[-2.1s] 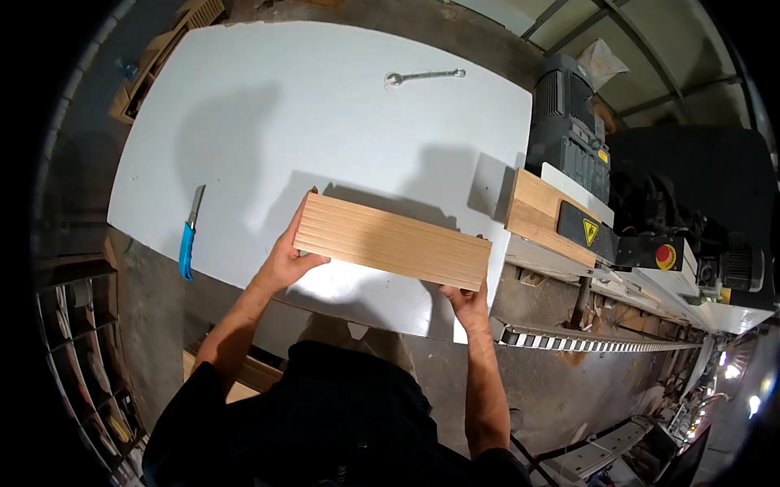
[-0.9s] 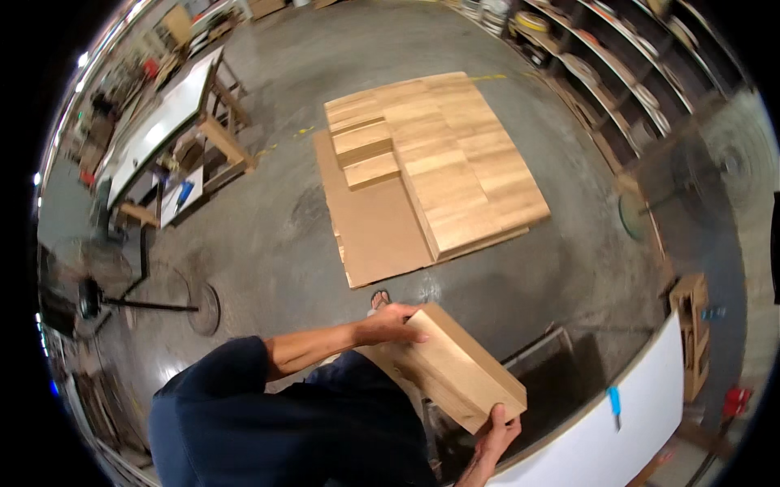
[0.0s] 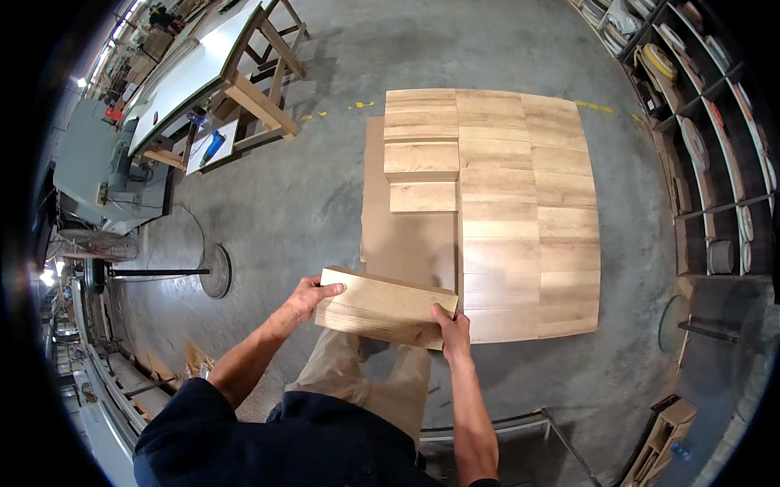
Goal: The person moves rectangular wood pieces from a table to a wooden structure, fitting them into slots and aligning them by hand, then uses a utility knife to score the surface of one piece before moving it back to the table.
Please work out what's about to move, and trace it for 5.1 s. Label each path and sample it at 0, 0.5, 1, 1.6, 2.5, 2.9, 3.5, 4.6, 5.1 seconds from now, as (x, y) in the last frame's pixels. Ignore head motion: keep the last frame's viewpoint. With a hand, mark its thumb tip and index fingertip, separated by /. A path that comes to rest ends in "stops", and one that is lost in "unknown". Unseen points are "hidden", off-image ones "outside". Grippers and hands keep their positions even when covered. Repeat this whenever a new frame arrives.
stack of light wood planks: (385, 309) (398, 228) (406, 207) (423, 202) (428, 203) (430, 204) (429, 203) (420, 205) (421, 167)
left hand: (342, 287)/(341, 283) (367, 217)/(367, 220) (374, 197)/(374, 201) (393, 192)/(392, 193) (400, 190)/(403, 193) (400, 195)/(399, 198) (397, 197)/(399, 198) (383, 200)/(383, 196) (386, 163)/(388, 163)
right hand: (434, 308)/(438, 304) (430, 226)/(436, 227) (433, 199)/(444, 207) (452, 205)/(445, 212) (449, 207)/(447, 215) (452, 214)/(451, 220) (449, 212)/(446, 219) (447, 217)/(445, 220) (444, 180)/(443, 184)

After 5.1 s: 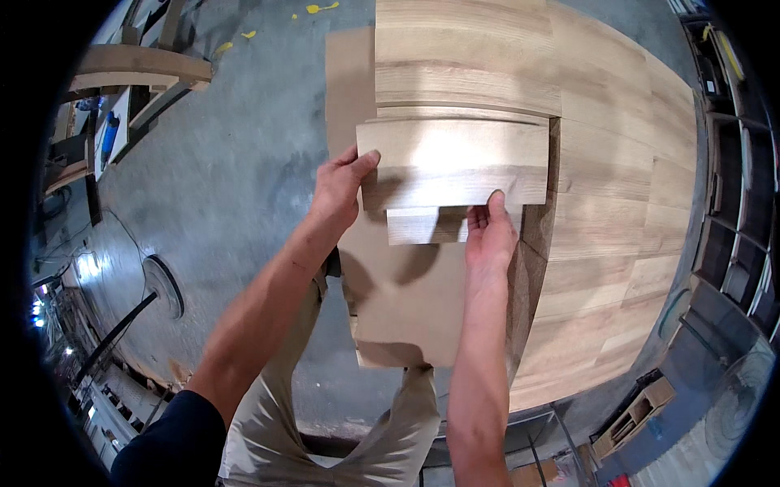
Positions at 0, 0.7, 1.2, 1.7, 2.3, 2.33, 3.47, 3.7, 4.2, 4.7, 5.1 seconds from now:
stack of light wood planks: (453, 163) (469, 146) (463, 143) (451, 143) (470, 154) (472, 154) (470, 160) (452, 134) (466, 151) stops
left hand: (374, 154)/(377, 146) (392, 141)/(398, 127) (402, 136)/(401, 123) (408, 137)/(395, 129) (350, 80)/(372, 93) (355, 68)/(368, 75) (362, 13)/(358, 16) (365, 76)/(382, 91) (368, 84)/(409, 97) (209, 268)/(207, 262) (224, 292)/(219, 303)
right hand: (499, 194)/(494, 198) (524, 178)/(496, 170) (529, 183)/(495, 175) (522, 178)/(498, 165) (516, 179)/(486, 166) (513, 180)/(484, 167) (499, 186)/(481, 175) (501, 183)/(482, 169) (499, 186)/(477, 168) (350, 361)/(341, 354) (345, 468)/(338, 462)

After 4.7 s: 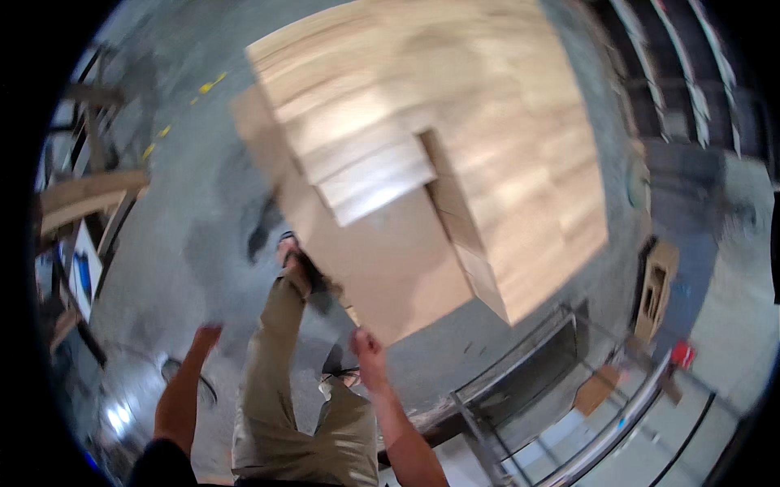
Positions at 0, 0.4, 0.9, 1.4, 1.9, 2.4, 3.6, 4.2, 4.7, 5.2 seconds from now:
left hand: (220, 331)/(216, 328) (240, 338)/(240, 350) (482, 434)/(476, 432) (559, 469)/(558, 463) (554, 484)/(556, 480) outside (552, 480)/(551, 475) (552, 473)/(560, 471) (552, 468)/(558, 464) (554, 468)/(560, 464)
right hand: (360, 335)/(352, 335) (414, 451)/(406, 449) outside outside outside outside outside outside outside outside

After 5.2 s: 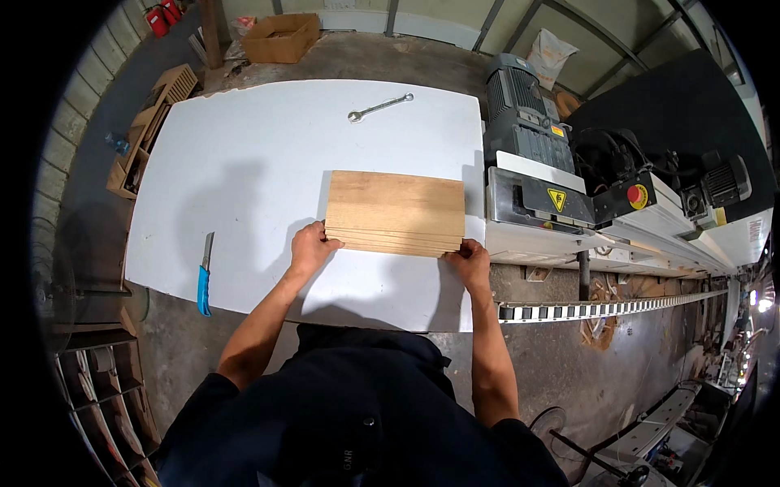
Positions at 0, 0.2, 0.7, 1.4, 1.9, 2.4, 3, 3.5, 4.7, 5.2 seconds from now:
light wood plank: hidden hidden hidden (571, 223) (571, 223) (512, 204) (411, 214) (398, 214) (396, 212) (394, 219)
left hand: (340, 245)/(328, 237) (335, 246)/(324, 235) (335, 218)/(338, 222) (334, 222)/(338, 220) (330, 221)/(327, 215) (422, 236)/(417, 225) (351, 213)/(357, 211) (341, 211)/(344, 212) (340, 212)/(341, 210) (338, 222)/(337, 216)
right hand: (450, 255)/(455, 245) (447, 256)/(452, 244) (455, 236)/(452, 240) (447, 242)/(448, 241) (503, 223)/(492, 228) (488, 218)/(481, 222) (476, 243)/(471, 246) (464, 233)/(462, 234) stops

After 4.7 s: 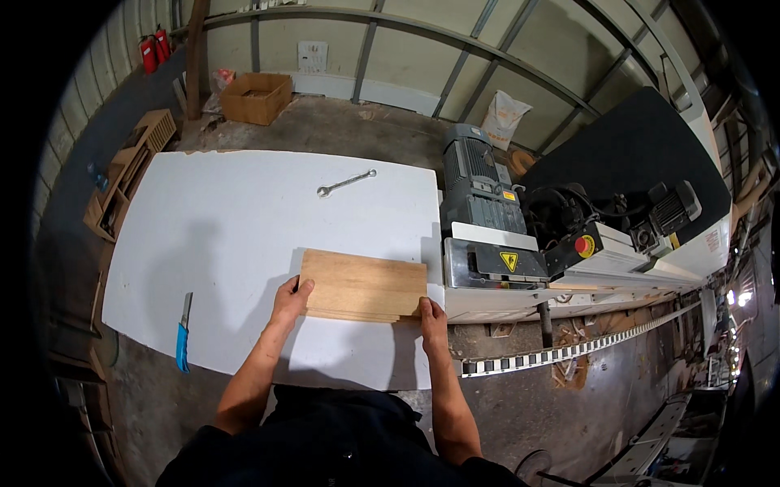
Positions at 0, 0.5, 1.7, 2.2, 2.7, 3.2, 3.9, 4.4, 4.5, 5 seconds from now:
light wood plank: (363, 282) (361, 289) (334, 283) hidden hidden hidden hidden hidden hidden hidden
light wood plank: hidden (538, 281) (419, 292) (365, 288) (362, 288) (347, 289) (350, 289) (343, 289) stops
light wood plank: hidden hidden hidden hidden hidden hidden hidden (553, 283) (553, 283) (512, 272)
left hand: (311, 282)/(312, 280) (310, 292)/(309, 285) (368, 307)/(369, 297) (302, 290)/(293, 277) (308, 289)/(312, 284) (298, 289)/(299, 285) (296, 290)/(298, 284) (293, 290)/(295, 283) stops
right hand: (424, 299)/(419, 299) (423, 299)/(422, 297) (410, 316)/(409, 315) (436, 310)/(445, 310) (425, 297)/(420, 309) (408, 301)/(403, 304) (415, 311)/(411, 313) (455, 303)/(446, 309) (476, 299)/(466, 303) (488, 279)/(480, 289)

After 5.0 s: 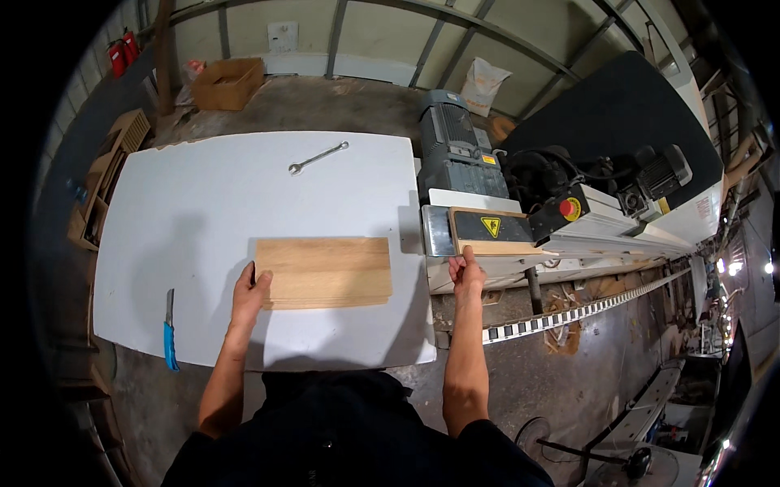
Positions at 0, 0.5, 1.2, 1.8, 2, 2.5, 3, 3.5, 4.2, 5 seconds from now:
light wood plank: (494, 237) (434, 256) (275, 299) (227, 346) (232, 348) (223, 355) stops
blue utility knife: (169, 331) (169, 331) (169, 331) (167, 329) (170, 380) (235, 399) (259, 407) (251, 404) (223, 396) (212, 393)
left hand: (270, 274)/(268, 263) (359, 294)/(357, 280) (239, 329)/(245, 313) (177, 335)/(167, 329) (174, 371)/(173, 370) (245, 394)/(233, 383) (264, 391)/(246, 387) (253, 389)/(237, 385) (224, 381)/(208, 377) (211, 378)/(197, 372)
right hand: (470, 246)/(462, 257) (413, 289)/(412, 288) (367, 293)/(360, 294) (290, 357)/(285, 348) (297, 360)/(302, 364) (246, 353)/(227, 333) (248, 358)/(230, 337) stops

